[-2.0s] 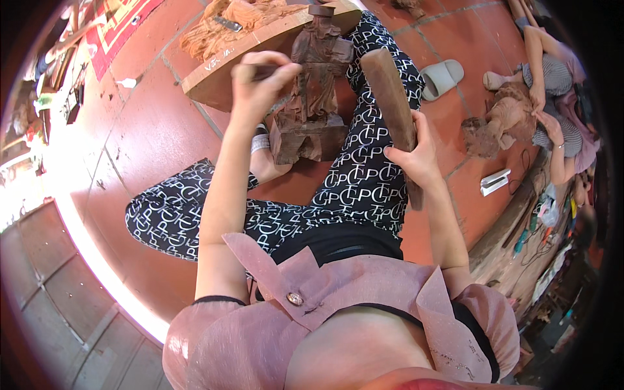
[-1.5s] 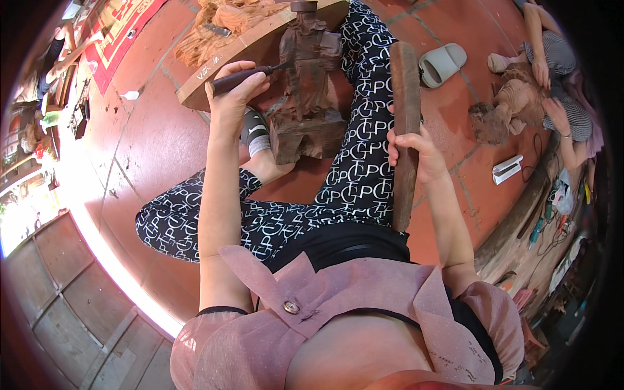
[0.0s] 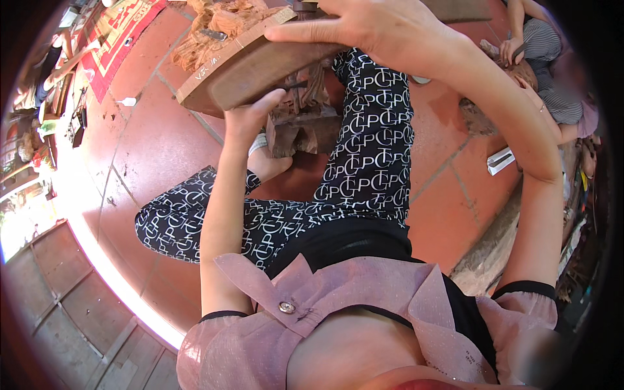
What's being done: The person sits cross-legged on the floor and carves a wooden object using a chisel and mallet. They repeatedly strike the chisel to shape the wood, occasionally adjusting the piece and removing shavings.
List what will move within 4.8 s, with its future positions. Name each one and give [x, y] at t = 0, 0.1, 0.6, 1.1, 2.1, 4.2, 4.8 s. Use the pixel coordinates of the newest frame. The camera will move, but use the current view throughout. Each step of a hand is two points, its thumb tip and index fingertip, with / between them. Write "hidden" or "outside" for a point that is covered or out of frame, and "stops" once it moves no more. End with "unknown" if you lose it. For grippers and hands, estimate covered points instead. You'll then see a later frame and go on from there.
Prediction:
wood-handled chisel: [291, 87] [278, 78] [250, 66] [255, 63] [273, 40] [337, 90] [330, 104]
long wooden mallet: [336, 41] [330, 36] [380, 55] [290, 31] [390, 47] [404, 141] [387, 124]
left hand: [280, 91]/[271, 79] [264, 83]/[253, 71] [266, 65]/[257, 59] [268, 62]/[258, 47] [287, 36]/[283, 34] [344, 91]/[339, 86] [349, 110]/[343, 103]
right hand: [350, 30]/[277, 20] [354, 32]/[279, 6] [389, 78]/[369, 25] [327, 35]/outside [391, 69]/[378, 13] [401, 142]/[404, 118] [398, 133]/[396, 116]

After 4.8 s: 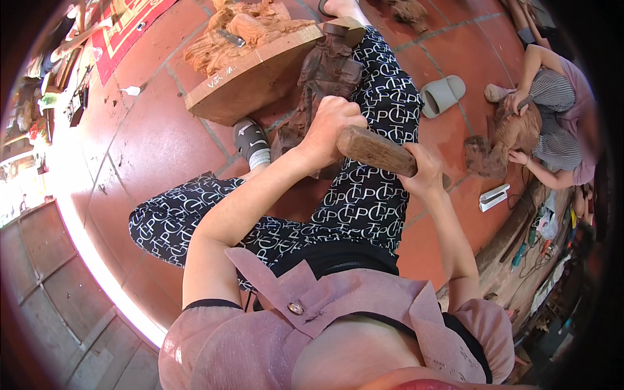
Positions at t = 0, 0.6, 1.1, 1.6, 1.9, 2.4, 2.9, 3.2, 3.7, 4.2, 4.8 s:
wood-handled chisel: [341, 132] [337, 136] [347, 136] [348, 140] [350, 130] [372, 139] [361, 133] [309, 76] [303, 40] [306, 44] [324, 48]
long wooden mallet: [392, 157] [390, 156] [395, 161] [404, 174] [401, 164] [413, 156] [409, 158] [414, 147] [416, 164] [416, 105] [418, 66]
left hand: [359, 140]/[355, 133] [349, 139]/[345, 132] [359, 140]/[355, 133] [356, 140]/[356, 134] [359, 126]/[354, 123] [385, 139]/[393, 129] [365, 135]/[377, 127] [325, 77]/[324, 67] [315, 48]/[307, 21] [319, 44]/[312, 16] [330, 58]/[332, 34]
right hand: [401, 167]/[402, 151] [403, 160]/[404, 144] [403, 169]/[407, 153] [410, 165]/[411, 153] [410, 159]/[411, 145] [409, 170]/[417, 153] [404, 173]/[411, 155] [404, 176]/[417, 147] [409, 184]/[407, 157] [408, 137]/[422, 81] [435, 93]/[425, 40]

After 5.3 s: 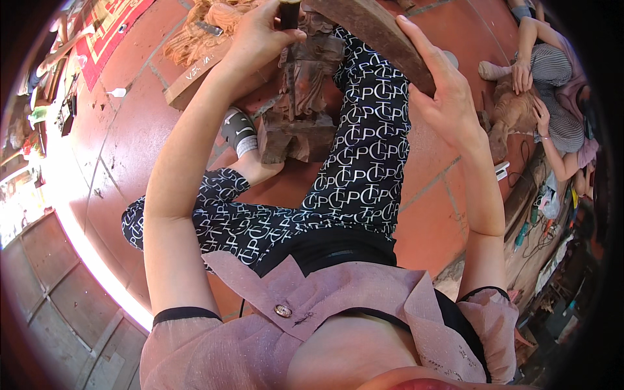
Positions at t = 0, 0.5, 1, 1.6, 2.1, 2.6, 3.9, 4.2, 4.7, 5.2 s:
wood-handled chisel: [290, 23] [288, 24] [291, 25] [298, 25] [311, 17] [249, 37] [268, 35] [246, 27] [263, 30] [281, 32]
long wooden mallet: [400, 54] [424, 46] [422, 47] [403, 37] [426, 38] [412, 86] [397, 114] [397, 114] [396, 114] [353, 26]
left hand: [307, 35]/[313, 2] [303, 32]/[303, 8] [302, 36]/[302, 9] [308, 35]/[309, 7] [315, 31]/[320, 5] [263, 39]/[254, 18] [280, 41]/[268, 20] [256, 31]/[245, 15] [278, 38]/[267, 23] [289, 40]/[284, 20]
right hand: [414, 84]/[401, 20] [414, 66]/[433, 5] [412, 63]/[439, 11] [414, 65]/[399, 1] [411, 52]/outside [405, 114]/[408, 57] [385, 132]/[392, 90] [385, 131]/[391, 91] [385, 131]/[390, 88] [389, 57]/outside

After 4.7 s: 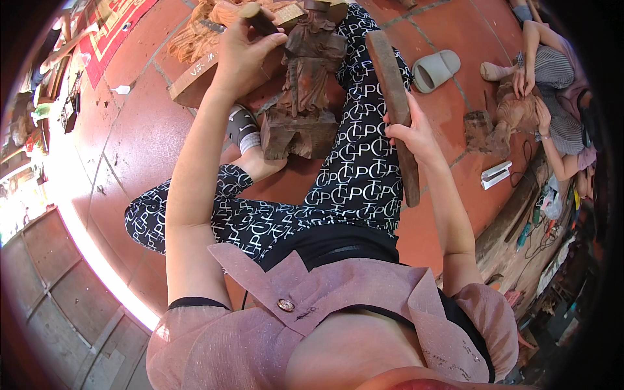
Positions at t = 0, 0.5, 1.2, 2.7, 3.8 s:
wood-handled chisel: [267, 28] [285, 31] [266, 20] [340, 115] [340, 111]
long wooden mallet: [398, 112] [356, 25] [373, 33] [402, 145] [397, 137]
left hand: [282, 37]/[271, 21] [292, 39]/[288, 19] [279, 24]/[271, 12] [346, 119]/[341, 111] [349, 111]/[345, 105]
right hand: [387, 129]/[392, 87] [391, 55]/outside [402, 67]/[370, 6] [408, 138]/[413, 127] [411, 141]/[412, 128]

